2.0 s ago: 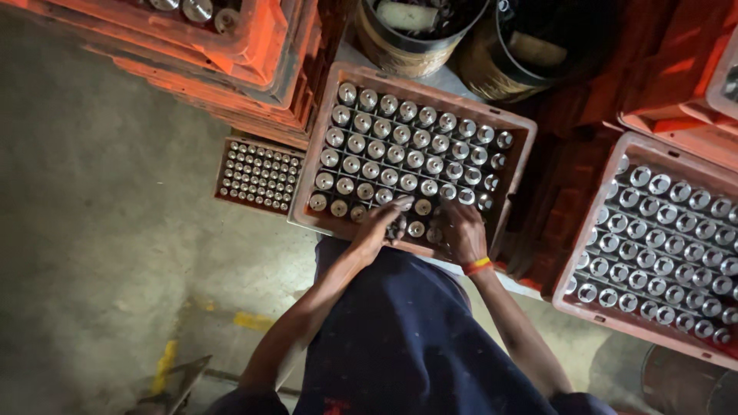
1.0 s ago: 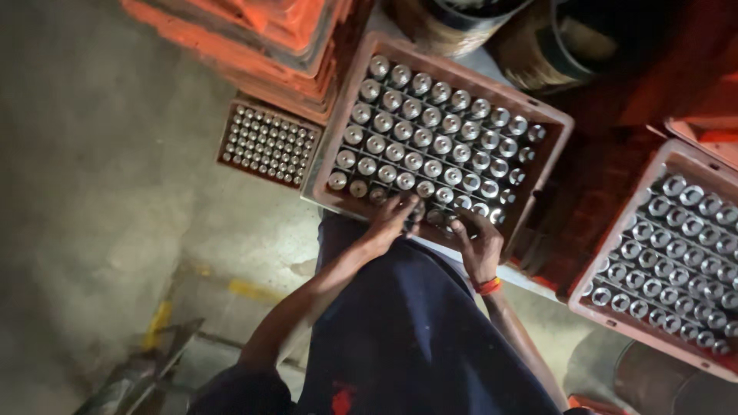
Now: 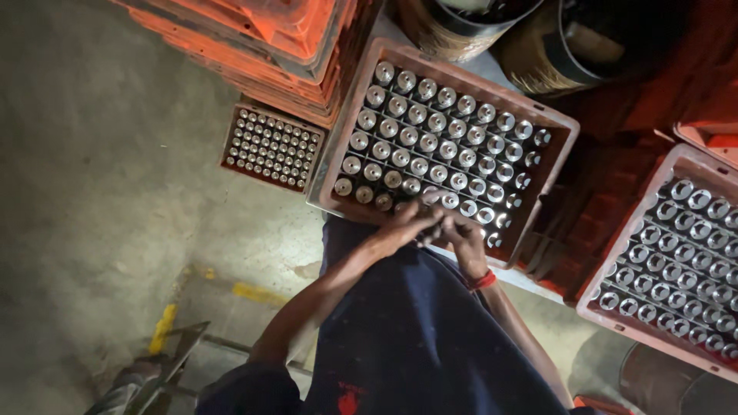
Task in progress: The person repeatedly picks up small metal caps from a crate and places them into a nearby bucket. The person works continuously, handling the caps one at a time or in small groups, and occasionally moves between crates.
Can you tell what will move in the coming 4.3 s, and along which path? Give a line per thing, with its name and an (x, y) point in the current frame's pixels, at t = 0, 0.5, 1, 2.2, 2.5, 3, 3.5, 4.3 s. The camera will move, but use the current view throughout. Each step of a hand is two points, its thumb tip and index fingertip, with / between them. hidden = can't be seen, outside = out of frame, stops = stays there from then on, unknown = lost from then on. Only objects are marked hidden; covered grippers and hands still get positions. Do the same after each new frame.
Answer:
handful of small dark metal caps: (429, 232) (400, 214) (419, 228) (407, 212) (392, 207) (415, 204) (405, 210) (386, 191)
left hand: (435, 211)/(441, 198) (406, 195)/(416, 197) (429, 206)/(427, 211) (407, 190)/(421, 198) (392, 183)/(403, 194) (406, 181)/(431, 184) (399, 186)/(425, 186) (375, 166)/(410, 159)
right hand: (445, 220)/(438, 211) (450, 208)/(443, 198) (427, 226)/(433, 215) (459, 186)/(460, 178) (467, 156)/(464, 152) (436, 213)/(442, 198) (423, 211)/(429, 197) (470, 147)/(478, 137)

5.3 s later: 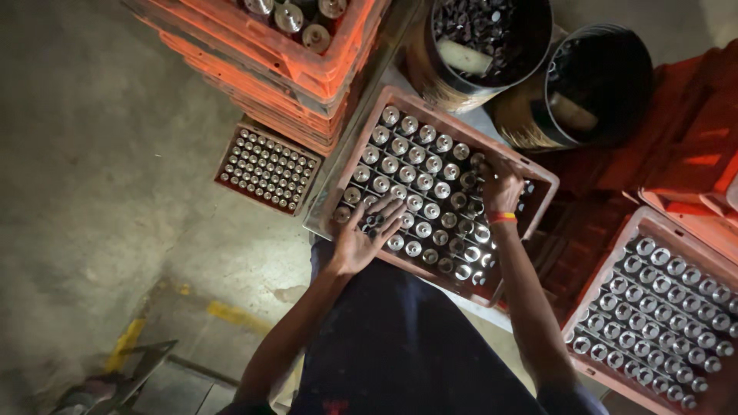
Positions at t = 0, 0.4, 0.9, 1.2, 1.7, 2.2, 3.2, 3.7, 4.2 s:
handful of small dark metal caps: (370, 222) (377, 219) (389, 236) (368, 226) (376, 224) (389, 240) (390, 231) (357, 226) (358, 224)
left hand: (360, 202)/(392, 195) (369, 195)/(403, 191) (384, 212)/(413, 215) (359, 198)/(399, 198) (364, 196)/(405, 197) (381, 207)/(416, 219) (367, 194)/(414, 195) (337, 199)/(384, 196) (339, 197)/(385, 193)
right hand: (482, 162)/(487, 150) (476, 165)/(484, 153) (436, 222)/(440, 212) (471, 157)/(473, 143) (458, 164)/(461, 153) (454, 204)/(457, 198) (396, 237)/(403, 226) (456, 198)/(452, 187) (441, 192)/(439, 185)

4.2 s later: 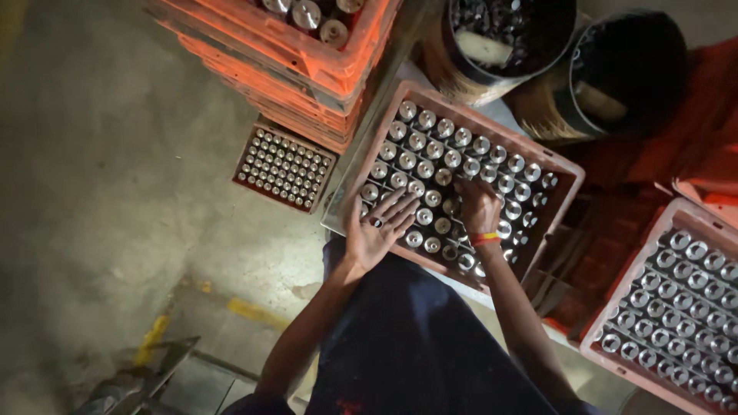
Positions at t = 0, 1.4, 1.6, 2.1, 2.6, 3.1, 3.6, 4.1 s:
handful of small dark metal caps: hidden hidden hidden hidden hidden (599, 60) (597, 116) (418, 244)
left hand: (356, 194)/(403, 190) (359, 218)/(371, 206) (362, 191)/(344, 180) (347, 178)/(321, 172) (344, 181)/(317, 176) (345, 181)/(320, 175) (360, 178)/(334, 165) (427, 227)/(440, 232)
right hand: (459, 188)/(458, 180) (440, 214)/(441, 206) (477, 185)/(484, 172) (576, 34)/(597, 20) (568, 42)/(581, 43) (616, 21)/(609, 28) (634, 85)/(622, 95) (413, 231)/(416, 233)

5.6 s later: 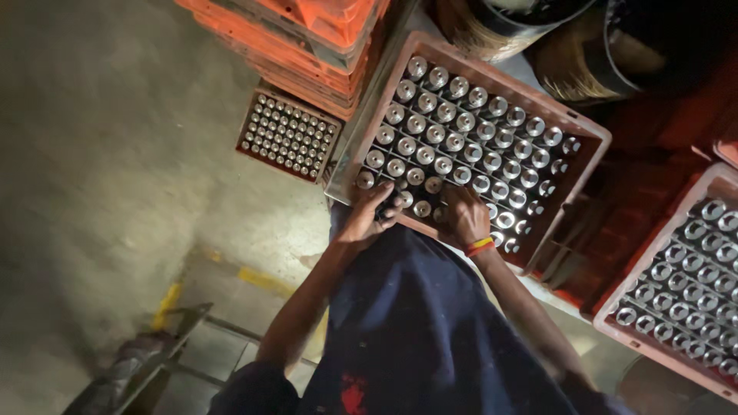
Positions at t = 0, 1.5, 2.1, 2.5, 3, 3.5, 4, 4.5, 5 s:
handful of small dark metal caps: (385, 209) (420, 226) (396, 214) (416, 224) (400, 208) (389, 203) (415, 199) (392, 201) (420, 218)
left hand: (389, 185)/(402, 186) (434, 207)/(436, 216) (399, 188)/(407, 190) (427, 202)/(431, 208) (408, 184)/(420, 176) (392, 181)/(404, 183) (419, 189)/(422, 188) (390, 178)/(399, 182) (424, 182)/(439, 190)
right hand: (451, 202)/(446, 191) (433, 224)/(432, 211) (420, 211)/(421, 200) (445, 198)/(443, 190) (436, 192)/(437, 176) (452, 174)/(448, 167) (432, 198)/(435, 182) (464, 146)/(458, 140) (438, 198)/(433, 190)

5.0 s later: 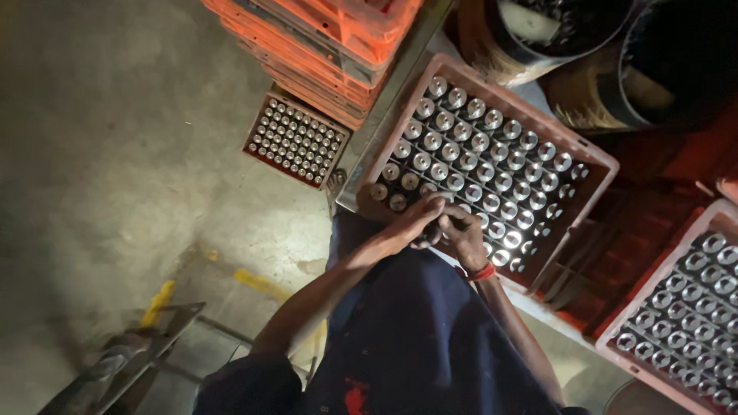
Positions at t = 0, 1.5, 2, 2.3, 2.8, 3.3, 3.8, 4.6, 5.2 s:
handful of small dark metal caps: (428, 232) (405, 205) (387, 217) (382, 218) (385, 215) (380, 198) (408, 210) (412, 219) (383, 198)
left hand: (434, 197)/(447, 205) (403, 183)/(416, 188) (367, 187)/(412, 179) (354, 187)/(406, 179) (353, 183)/(407, 178) (350, 167)/(404, 161) (381, 175)/(434, 178) (394, 182)/(439, 186) (358, 173)/(403, 168)
right hand: (445, 213)/(441, 205) (466, 171)/(458, 168) (453, 216)/(433, 205) (460, 216)/(469, 221) (498, 159)/(499, 156) (494, 113)/(489, 105) (419, 227)/(421, 209) (418, 227)/(424, 213) (443, 212)/(446, 194)

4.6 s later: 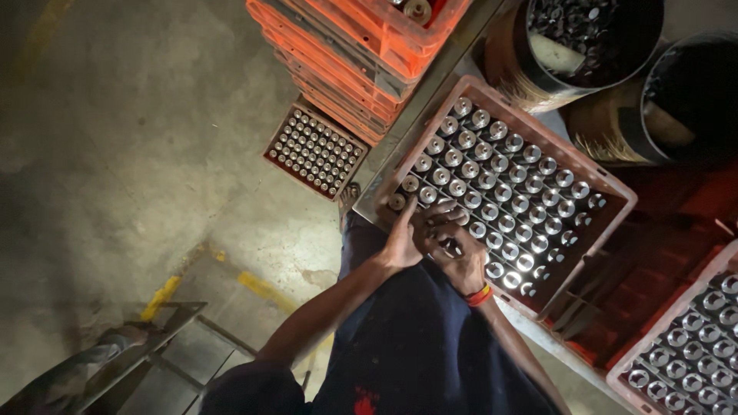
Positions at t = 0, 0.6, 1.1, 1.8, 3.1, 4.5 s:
handful of small dark metal caps: (424, 234) (398, 210) (397, 212) (415, 217) (413, 207) hidden
left hand: (410, 196)/(454, 204) (377, 184)/(421, 184) (375, 186)/(419, 185) (391, 187)/(437, 191) (391, 186)/(434, 189) (381, 195)/(412, 196)
right hand: (431, 242)/(438, 228) (456, 230)/(460, 213) (422, 235)/(428, 221) (464, 224)/(470, 214) (468, 215)/(474, 206) (480, 179)/(474, 164)

